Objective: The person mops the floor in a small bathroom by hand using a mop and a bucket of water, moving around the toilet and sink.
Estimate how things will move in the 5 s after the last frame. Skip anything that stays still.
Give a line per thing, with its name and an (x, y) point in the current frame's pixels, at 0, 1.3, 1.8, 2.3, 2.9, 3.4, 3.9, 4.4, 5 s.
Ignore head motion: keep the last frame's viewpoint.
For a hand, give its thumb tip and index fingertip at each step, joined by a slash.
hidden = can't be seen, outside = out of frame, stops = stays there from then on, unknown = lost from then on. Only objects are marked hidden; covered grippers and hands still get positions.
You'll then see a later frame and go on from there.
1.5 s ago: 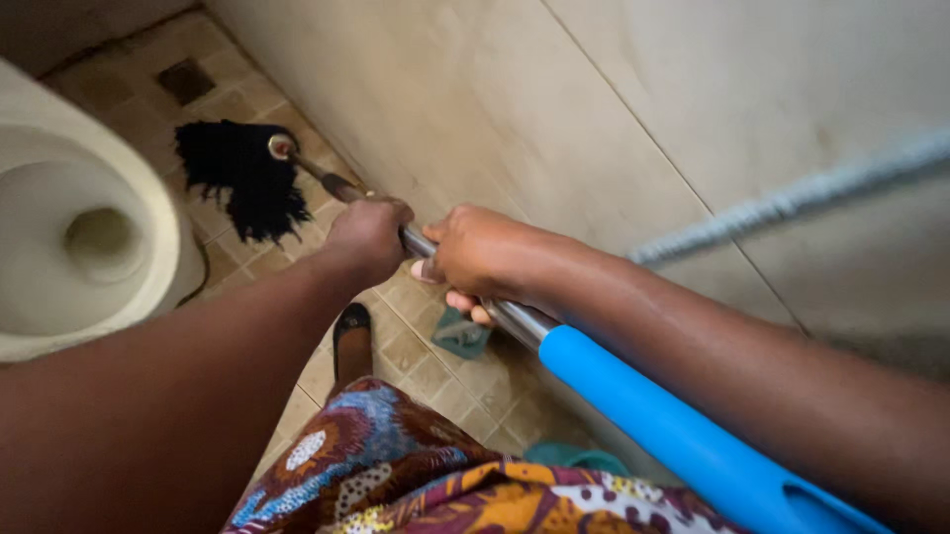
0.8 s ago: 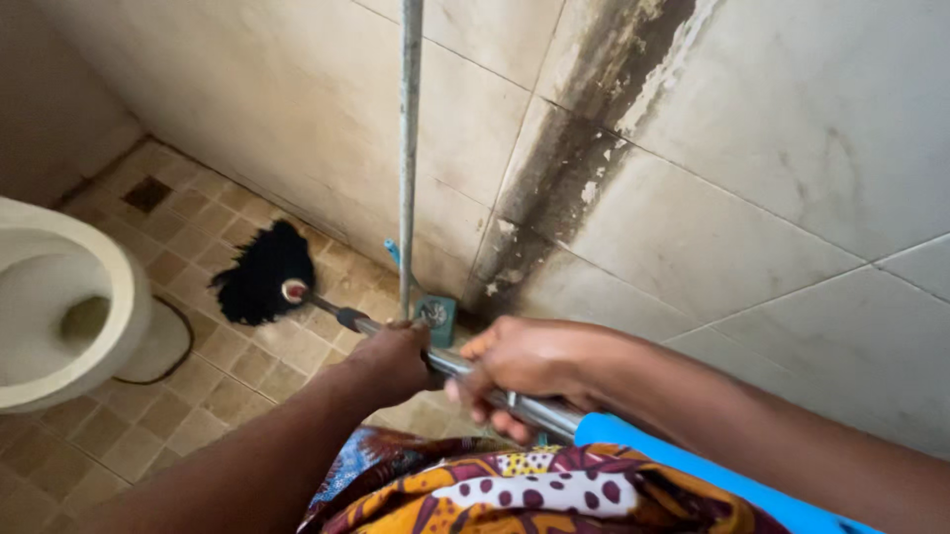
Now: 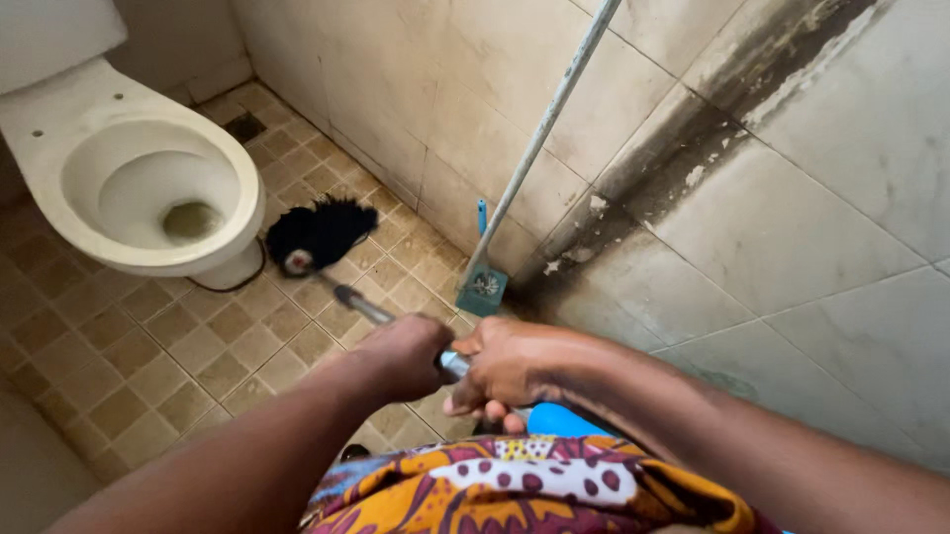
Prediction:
black string mop with metal and blue handle: (371, 311) (563, 507) outside outside outside outside outside outside outside
left hand: (451, 381)/(440, 371) outside outside outside outside outside outside outside outside
right hand: (447, 409)/(457, 401) outside outside outside outside outside outside outside outside

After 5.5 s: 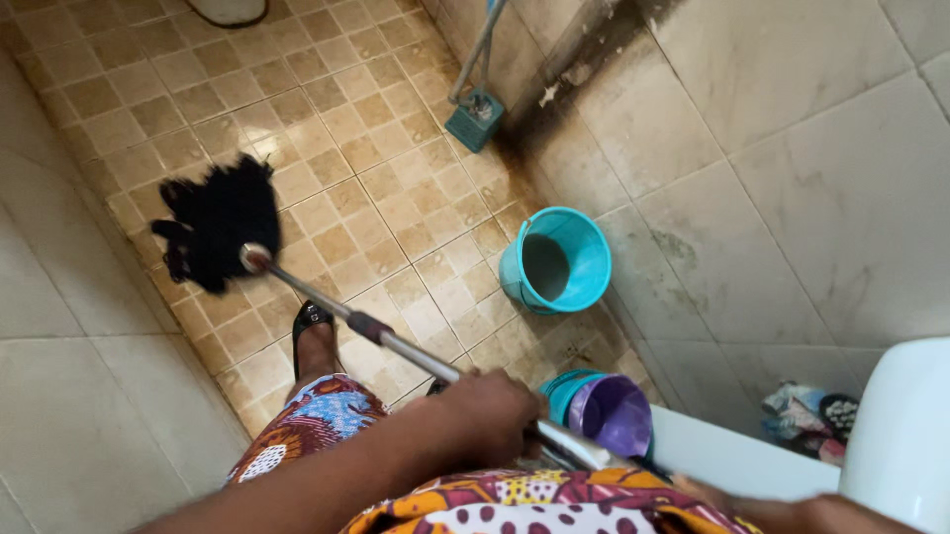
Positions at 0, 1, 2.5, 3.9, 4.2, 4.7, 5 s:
black string mop with metal and blue handle: (408, 352) (428, 316) (763, 155) (691, 120) outside outside outside
left hand: (524, 452)/(522, 431) (532, 422)/(540, 405) (903, 120)/(816, 139) (633, 213)/(596, 137) (716, 132)/(660, 128) outside outside
right hand: (657, 515)/(612, 486) (667, 484)/(630, 417) (905, 410)/(832, 356) (721, 73)/(707, 103) outside (753, 178)/(732, 146) (834, 124)/(816, 147)

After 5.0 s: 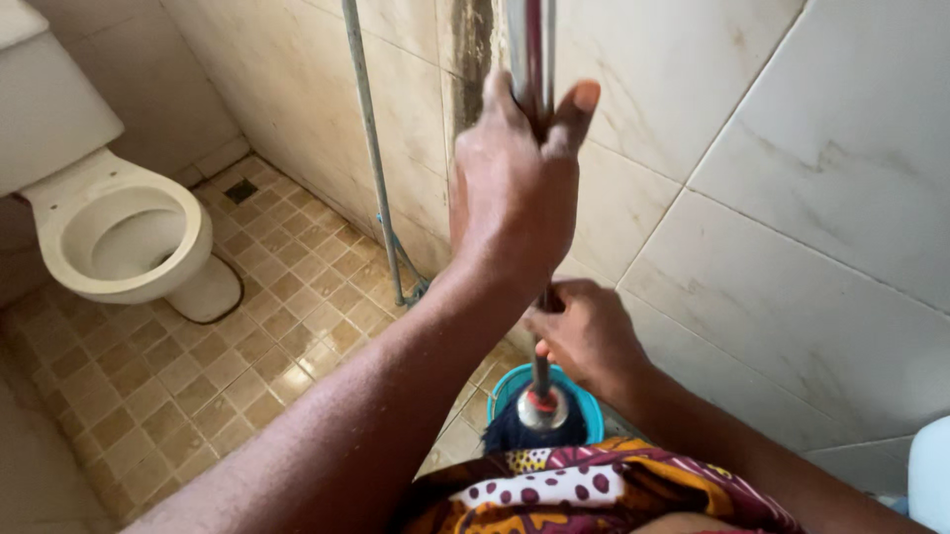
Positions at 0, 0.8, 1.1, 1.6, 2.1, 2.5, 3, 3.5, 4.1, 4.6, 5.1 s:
black string mop with metal and blue handle: (537, 193) (574, 243) (526, 306) (593, 253) (651, 219) (666, 170) (648, 201) (618, 182) (660, 165) (737, 215) (732, 218)
left hand: (593, 84)/(537, 120) (611, 282)/(591, 285) (570, 331)/(555, 353) (677, 132)/(638, 185) (605, 263)/(570, 231) (662, 300)/(609, 249) (681, 242)/(645, 285) (640, 243)/(606, 279) (723, 194)/(663, 249) (666, 285)/(606, 237) (660, 323)/(619, 266)
right hand: (523, 310)/(533, 324) (628, 314)/(634, 295) (604, 362)/(588, 336) (546, 343)/(556, 328) (599, 254)/(594, 269) (629, 93)/(656, 115) (594, 127)/(616, 135) (637, 243)/(611, 183) (574, 347)/(578, 343) (607, 321)/(616, 342) (608, 331)/(620, 353)

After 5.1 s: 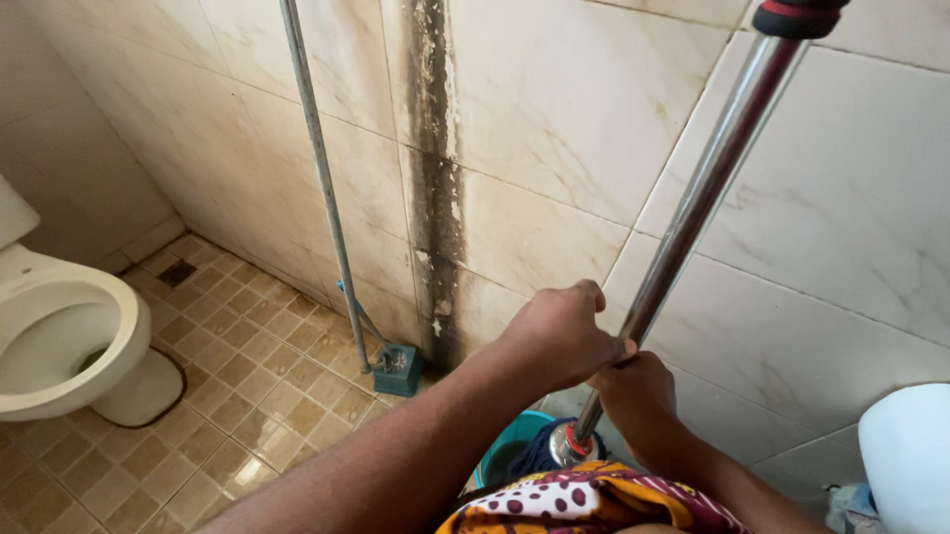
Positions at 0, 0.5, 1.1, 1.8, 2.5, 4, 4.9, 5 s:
black string mop with metal and blue handle: (675, 252) (666, 258) (673, 258) (666, 262) (642, 255) (578, 246) (579, 233) (580, 232)
left hand: (633, 354)/(588, 306) (630, 368)/(592, 325) (624, 379)/(588, 332) (605, 385)/(575, 340) (679, 319)/(625, 332) (609, 275)/(590, 314) stops
right hand: (586, 366)/(600, 385) (597, 362)/(602, 378) (598, 366)/(605, 384) (595, 362)/(588, 368) (582, 348)/(590, 344) (554, 409)/(526, 390) (547, 412)/(535, 369) (548, 411)/(538, 365)

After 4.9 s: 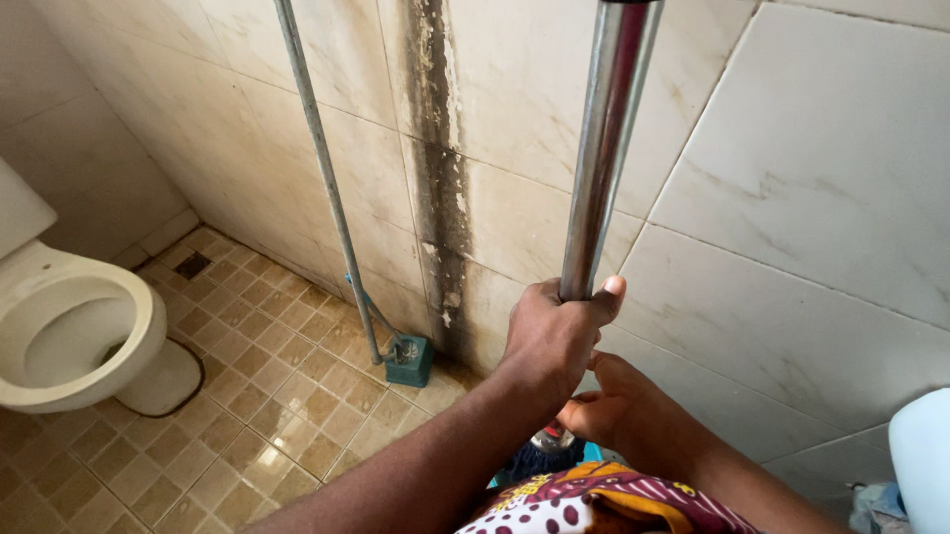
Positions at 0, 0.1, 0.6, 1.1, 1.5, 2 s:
black string mop with metal and blue handle: (588, 230) (589, 229) (591, 226) (587, 229) (562, 263) (552, 284)
right hand: (555, 419)/(543, 372) (555, 418)/(546, 368) (559, 414)/(548, 367) (566, 410)/(552, 375) (569, 353)/(557, 357) (579, 349)/(559, 353)

